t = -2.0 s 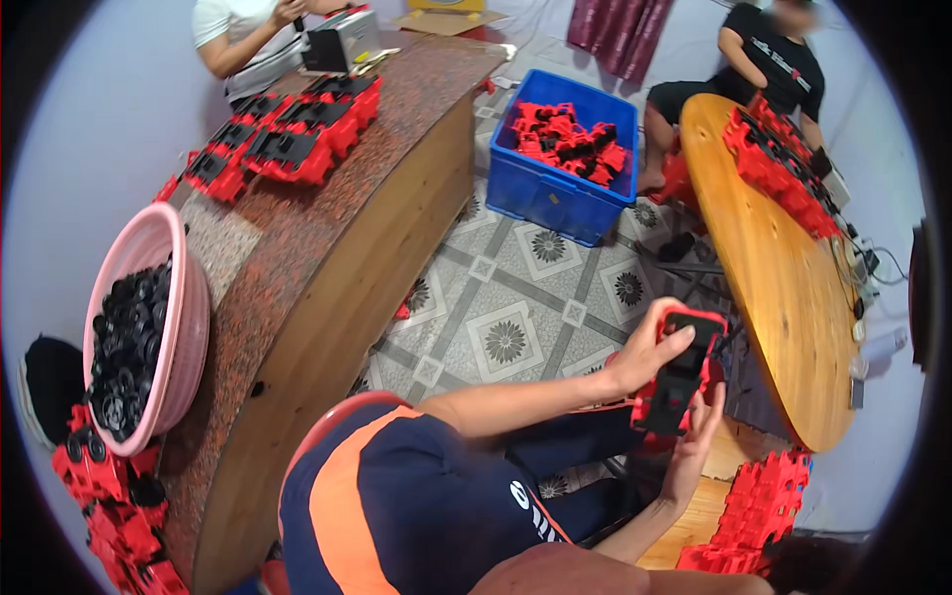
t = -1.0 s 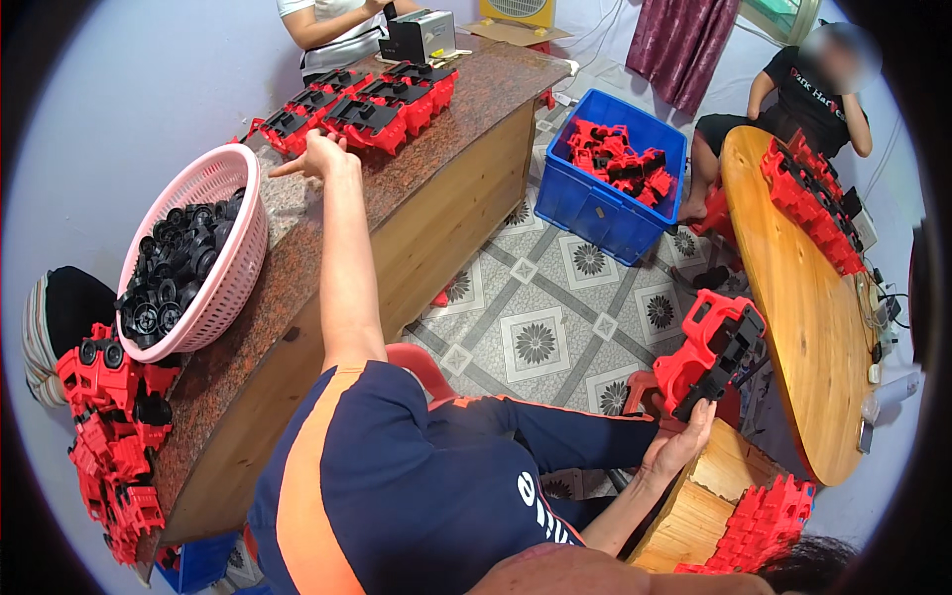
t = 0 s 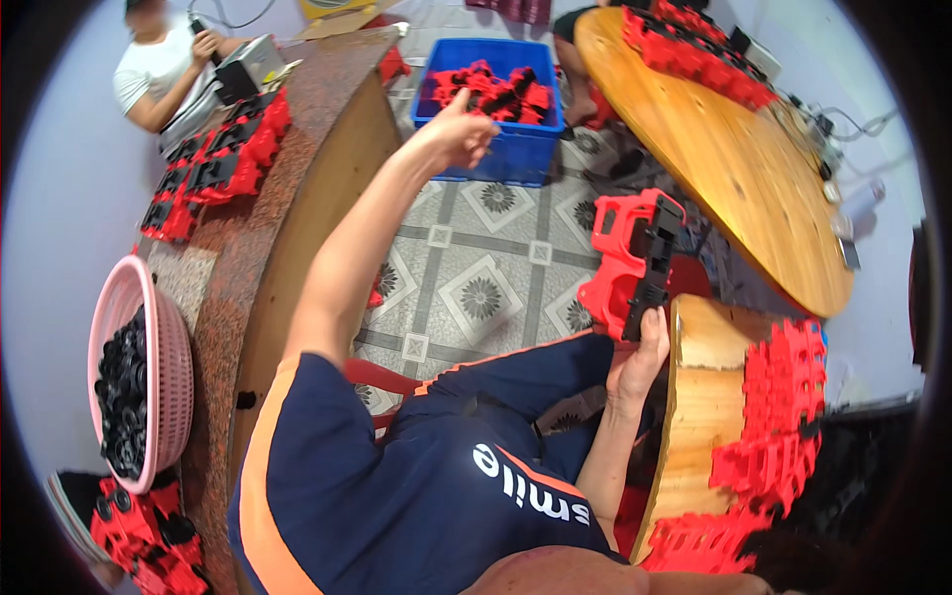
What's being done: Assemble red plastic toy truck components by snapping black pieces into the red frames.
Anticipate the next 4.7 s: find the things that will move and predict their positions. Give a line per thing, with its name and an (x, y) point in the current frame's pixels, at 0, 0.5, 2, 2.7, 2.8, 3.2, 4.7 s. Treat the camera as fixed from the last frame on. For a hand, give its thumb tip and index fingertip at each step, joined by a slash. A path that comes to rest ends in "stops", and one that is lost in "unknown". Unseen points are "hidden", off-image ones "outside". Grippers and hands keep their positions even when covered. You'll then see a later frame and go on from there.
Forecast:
red toy truck with black chassis: (634, 265) (644, 266) (293, 82) hidden hidden hidden hidden
red plastic truck frame: (748, 466) (748, 466) (748, 466) (748, 466) (748, 466) (741, 465) (723, 444)
left hand: (499, 130)/(463, 92) (636, 322)/(622, 218) (301, 72)/(298, 95) (701, 313)/(708, 304) (710, 392)/(722, 375) (735, 445)/(763, 387) (757, 436)/(764, 417)
right hand: (653, 310)/(644, 289) (628, 315)/(656, 299) (570, 396)/(570, 379) (635, 449)/(641, 450) (680, 485)/(687, 485) (762, 478)/(777, 476) (820, 475)/(823, 464)

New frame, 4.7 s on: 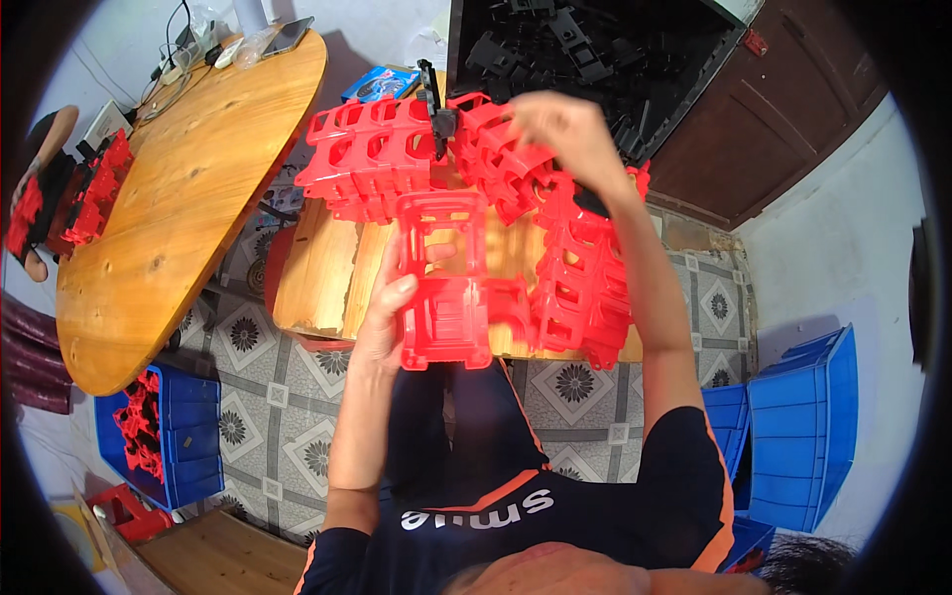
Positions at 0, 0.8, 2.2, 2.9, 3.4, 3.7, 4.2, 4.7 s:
red plastic truck frame: (443, 280) (386, 300) (332, 299) (98, 246) (86, 254) (77, 260) stops
black plastic chassis piece: hidden (433, 283) (375, 250) (87, 228) (72, 246) (61, 247) stops
red plastic truck frame: (507, 309) (507, 309) (507, 309) (507, 309) (507, 309) (507, 309) (416, 364) (404, 372)
left hand: (411, 277)/(414, 223) (372, 319)/(336, 265) (405, 320)/(256, 249) (74, 218)/(83, 222) (70, 239)/(81, 241) (42, 246)/(40, 234) (376, 365)/(363, 276) (372, 393)/(384, 313)
right hand: (521, 115)/(509, 106) (438, 326)/(445, 298) (404, 321)/(393, 219) (538, 304)/(523, 269) (591, 340)/(586, 312) (543, 338)/(539, 308) (467, 361)/(439, 342) (553, 87)/(564, 77)

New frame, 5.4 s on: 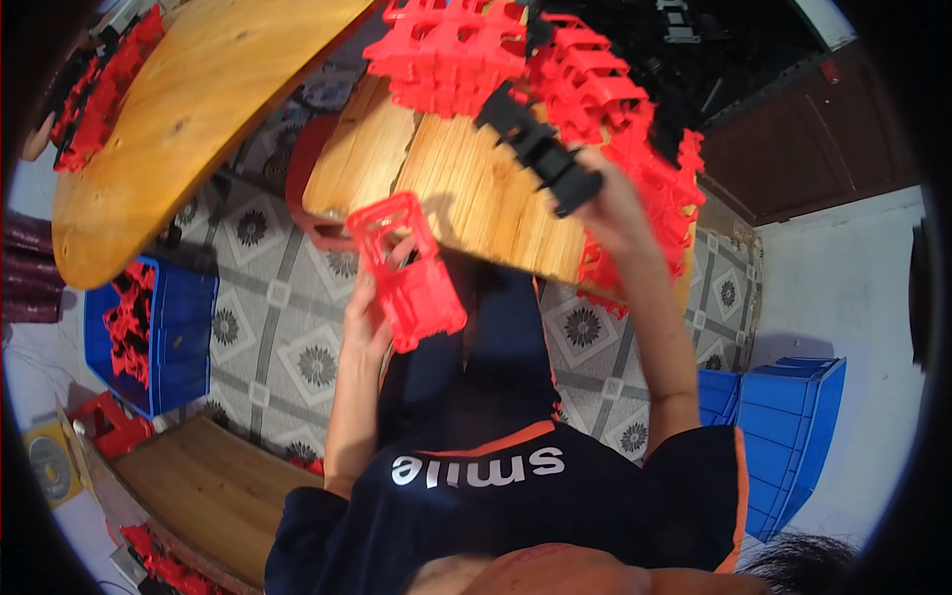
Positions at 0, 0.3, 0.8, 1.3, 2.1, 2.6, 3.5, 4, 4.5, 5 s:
red plastic truck frame: (406, 272) (413, 264) (379, 268) (403, 284) (531, 50) (214, 41) hidden hidden hidden hidden
black plastic chassis piece: (538, 149) (467, 184) (470, 198) (426, 270) (537, 29) (217, 24) hidden hidden hidden hidden
brown wooden door: (811, 149) (811, 149) (811, 149) (811, 149) (811, 149) (811, 149) (811, 149) (811, 149) (862, 120) (852, 128)
left hand: (367, 277)/(382, 230) (379, 266)/(381, 223) (350, 287)/(329, 241) (415, 308)/(345, 225) outside (212, 17)/(208, 29) (460, 76)/(396, 62) (704, 183)/(665, 165) (666, 330)/(634, 340) (700, 446)/(677, 467)
right hand: (583, 151)/(566, 148) (532, 165)/(531, 153) (480, 170)/(473, 165) (443, 286)/(467, 285) (600, 77)/(573, 18) (562, 41)/(537, 7) (804, 394)/(801, 390) (873, 215)/(868, 208) (819, 74)/(814, 82) (817, 85)/(811, 83)

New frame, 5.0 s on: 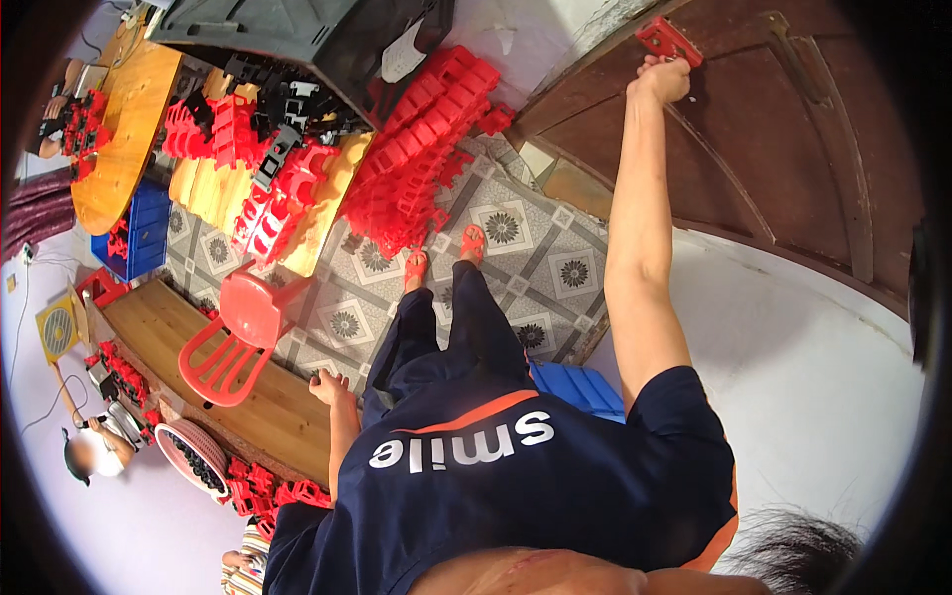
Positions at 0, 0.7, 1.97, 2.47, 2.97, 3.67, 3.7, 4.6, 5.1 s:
brown wooden door: (744, 149) (755, 395) hidden hidden hidden hidden hidden hidden hidden
left hand: (323, 368)/(315, 373) (324, 244)/(312, 242) (655, 29)/(647, 25) (761, 103)/(756, 101) (790, 146)/(786, 145) (817, 216)/(816, 216) (818, 217)/(816, 217) (852, 249)/(848, 243) (902, 290)/(906, 285)
right hand: (678, 62)/(661, 56) (618, 379)/(621, 356) (754, 211)/(751, 210) (705, 195)/(703, 197) (768, 218)/(764, 219) (777, 242)/(775, 242) (775, 243)/(774, 242) (838, 283)/(837, 282) (885, 297)/(888, 299)

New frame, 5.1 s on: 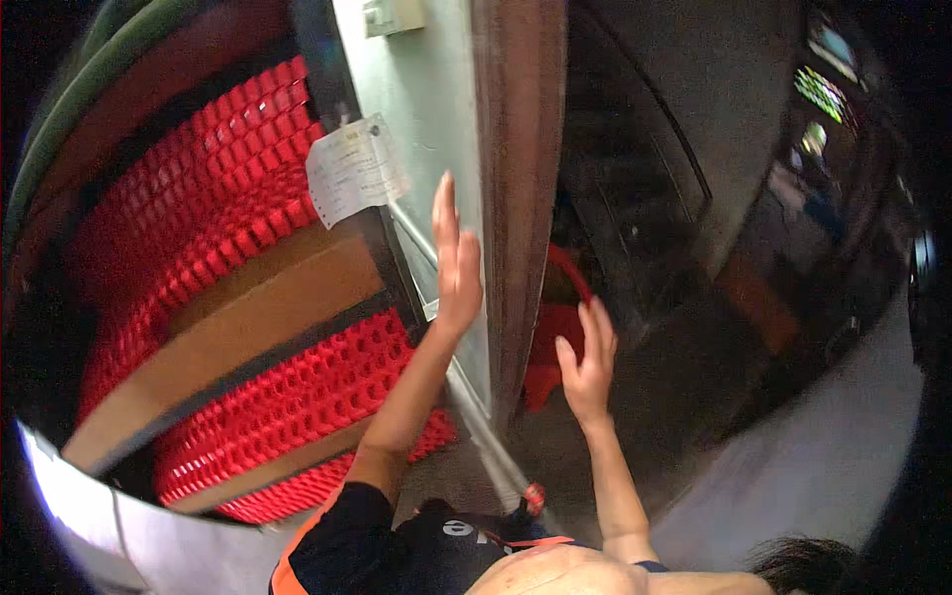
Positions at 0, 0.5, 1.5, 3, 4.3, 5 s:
left hand: (466, 231)/(442, 181) (378, 19)/(374, 15) (413, 24)/(413, 18) (431, 427)/(442, 401) outside outside
right hand: (561, 340)/(582, 308) (511, 214)/(523, 179) (523, 219)/(533, 179) (496, 315)/(493, 280) (200, 558)/(197, 556) (198, 525)/(204, 523)

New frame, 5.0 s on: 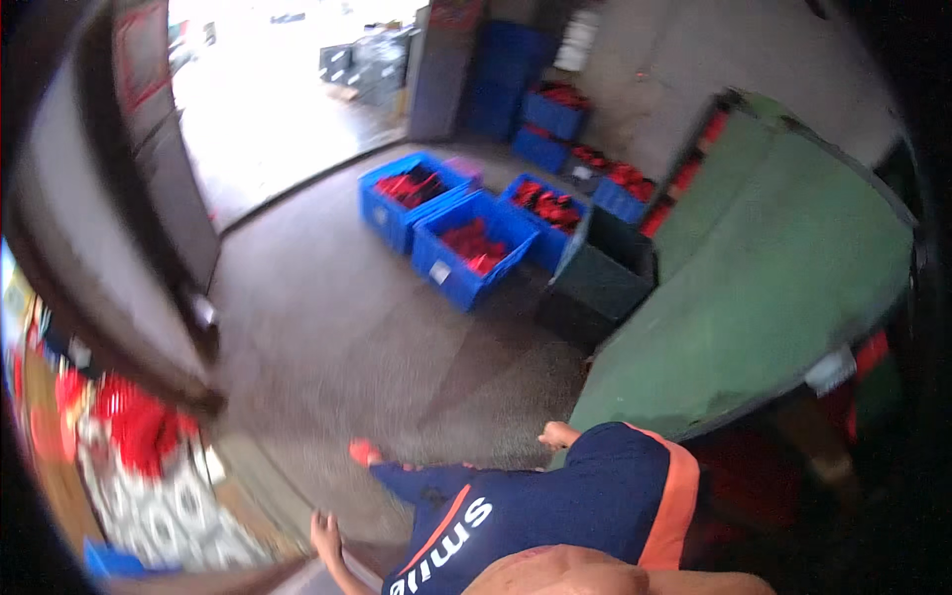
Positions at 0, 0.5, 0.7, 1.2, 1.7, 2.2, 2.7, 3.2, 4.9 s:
brown wooden door: hidden hidden (125, 566) (125, 566) hidden (140, 563) (95, 513) (43, 425) (73, 383)
left hand: (333, 515)/(315, 508) (235, 381)/(246, 373) (201, 499)/(215, 492) (133, 503)/(136, 511) (112, 554)/(114, 559) (141, 571)/(145, 577) (81, 524)/(84, 528) (57, 441)/(61, 443) (58, 468)/(60, 468)
right hand: (538, 437)/(548, 442) (289, 380)/(286, 379) (268, 372)/(270, 374) (238, 374)/(240, 376) (115, 409)/(115, 411) (141, 421)/(145, 424) (78, 422)/(80, 421) (77, 442)/(87, 450) (110, 488)/(117, 497)

